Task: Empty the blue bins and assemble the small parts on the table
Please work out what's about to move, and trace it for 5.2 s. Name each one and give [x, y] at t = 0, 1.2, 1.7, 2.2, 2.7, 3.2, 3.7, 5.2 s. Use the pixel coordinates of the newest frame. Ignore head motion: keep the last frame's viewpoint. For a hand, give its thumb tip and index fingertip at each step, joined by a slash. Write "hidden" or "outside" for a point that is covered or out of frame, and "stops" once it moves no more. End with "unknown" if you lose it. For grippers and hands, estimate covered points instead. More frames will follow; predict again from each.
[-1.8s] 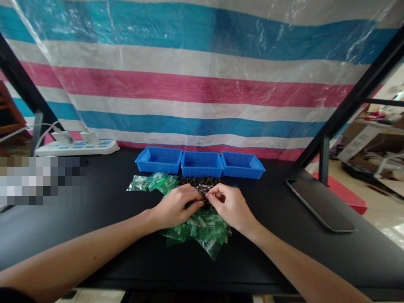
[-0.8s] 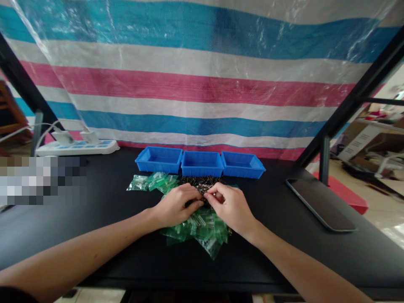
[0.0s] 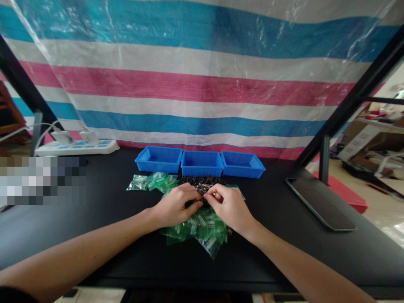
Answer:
left hand: [202, 202]/[199, 207] [201, 201]/[198, 208] [200, 201]/[200, 206] [200, 199]/[201, 204] [201, 200]/[204, 200] [202, 199]/[201, 203] [203, 200]/[203, 203] [202, 200]/[206, 203]
right hand: [206, 195]/[207, 199] [207, 196]/[207, 198] [207, 197]/[205, 191] [207, 197]/[205, 197] [207, 196]/[207, 199] [206, 197]/[208, 199] [206, 196]/[208, 202] [199, 204]/[211, 207]

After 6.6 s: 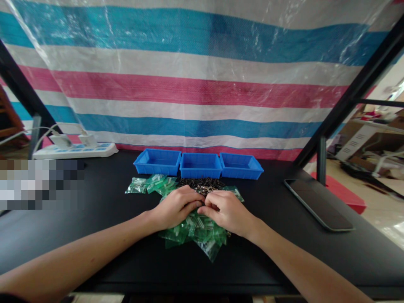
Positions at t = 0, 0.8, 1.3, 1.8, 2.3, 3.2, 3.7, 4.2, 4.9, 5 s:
left hand: [201, 202]/[204, 207] [200, 200]/[205, 202] [200, 202]/[204, 204] [200, 201]/[203, 203] [199, 200]/[202, 199] [199, 198]/[202, 197] [198, 200]/[198, 199] stops
right hand: [198, 209]/[209, 211] [205, 205]/[206, 205] [207, 204]/[211, 208] [209, 202]/[211, 208] [209, 200]/[211, 207] [208, 196]/[206, 199] stops

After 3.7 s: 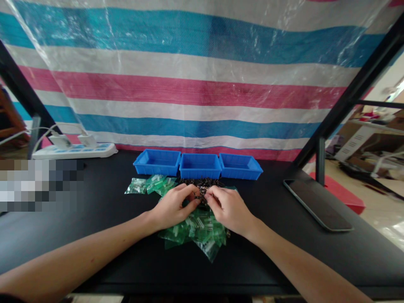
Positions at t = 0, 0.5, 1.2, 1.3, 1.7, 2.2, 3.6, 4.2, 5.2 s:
small metal connector: [203, 196] [202, 196] [202, 196] [202, 196] [202, 197] [202, 199] [207, 195] [227, 170] [225, 170]
right hand: [207, 196]/[207, 201] [207, 198]/[205, 198] [207, 198]/[205, 199] [206, 198]/[204, 200] [207, 198]/[204, 199] [206, 198]/[203, 199] [210, 196]/[208, 198] [228, 170]/[227, 172] [227, 170]/[225, 171]

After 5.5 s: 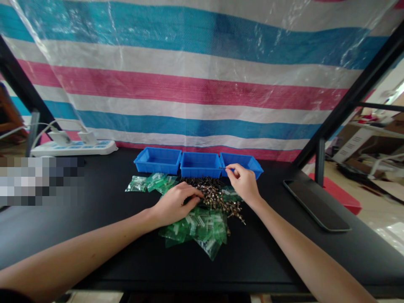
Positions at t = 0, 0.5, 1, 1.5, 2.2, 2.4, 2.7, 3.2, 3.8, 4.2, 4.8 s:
small metal connector: hidden hidden hidden hidden hidden hidden [211, 190] [212, 191] [212, 190] [204, 192] [200, 194]
right hand: [228, 169]/[226, 170] [227, 170]/[225, 171] [220, 178]/[216, 179] [215, 188]/[212, 188] [215, 189]/[213, 192] [214, 189]/[214, 190] [213, 190]/[213, 192] [214, 190]/[214, 193] [213, 189]/[214, 193] [209, 187]/[209, 191] [207, 194]/[204, 192]

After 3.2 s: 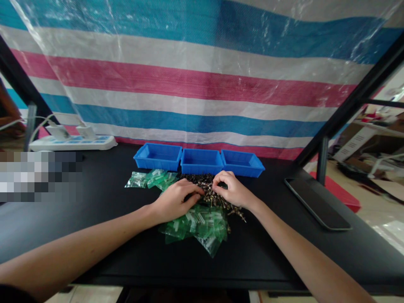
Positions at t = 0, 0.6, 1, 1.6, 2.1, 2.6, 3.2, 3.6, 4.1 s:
small metal connector: [213, 188] [213, 187] [204, 189] [201, 191] [201, 192] [200, 192] [200, 194] stops
left hand: [199, 196]/[206, 195] [198, 195]/[205, 195] [202, 198]/[203, 194] [200, 195]/[202, 194] [200, 193]/[203, 196] [200, 194]/[200, 201] [200, 196]/[199, 204] [201, 195]/[198, 204] [201, 197]/[197, 207]
right hand: [215, 187]/[214, 190] [214, 186]/[215, 190] [209, 184]/[210, 188] [207, 191]/[205, 189] [205, 193]/[202, 192] [204, 193]/[203, 195] [204, 195]/[204, 197] [204, 196]/[202, 197] [203, 199]/[199, 200]

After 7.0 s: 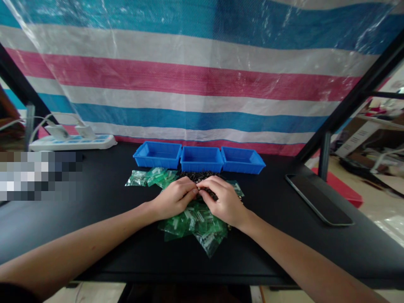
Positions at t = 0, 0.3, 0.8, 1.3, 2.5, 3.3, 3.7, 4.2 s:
left hand: [198, 189]/[195, 201] [197, 186]/[199, 190] [196, 185]/[197, 187] [196, 186]/[198, 185] [195, 187]/[199, 188] stops

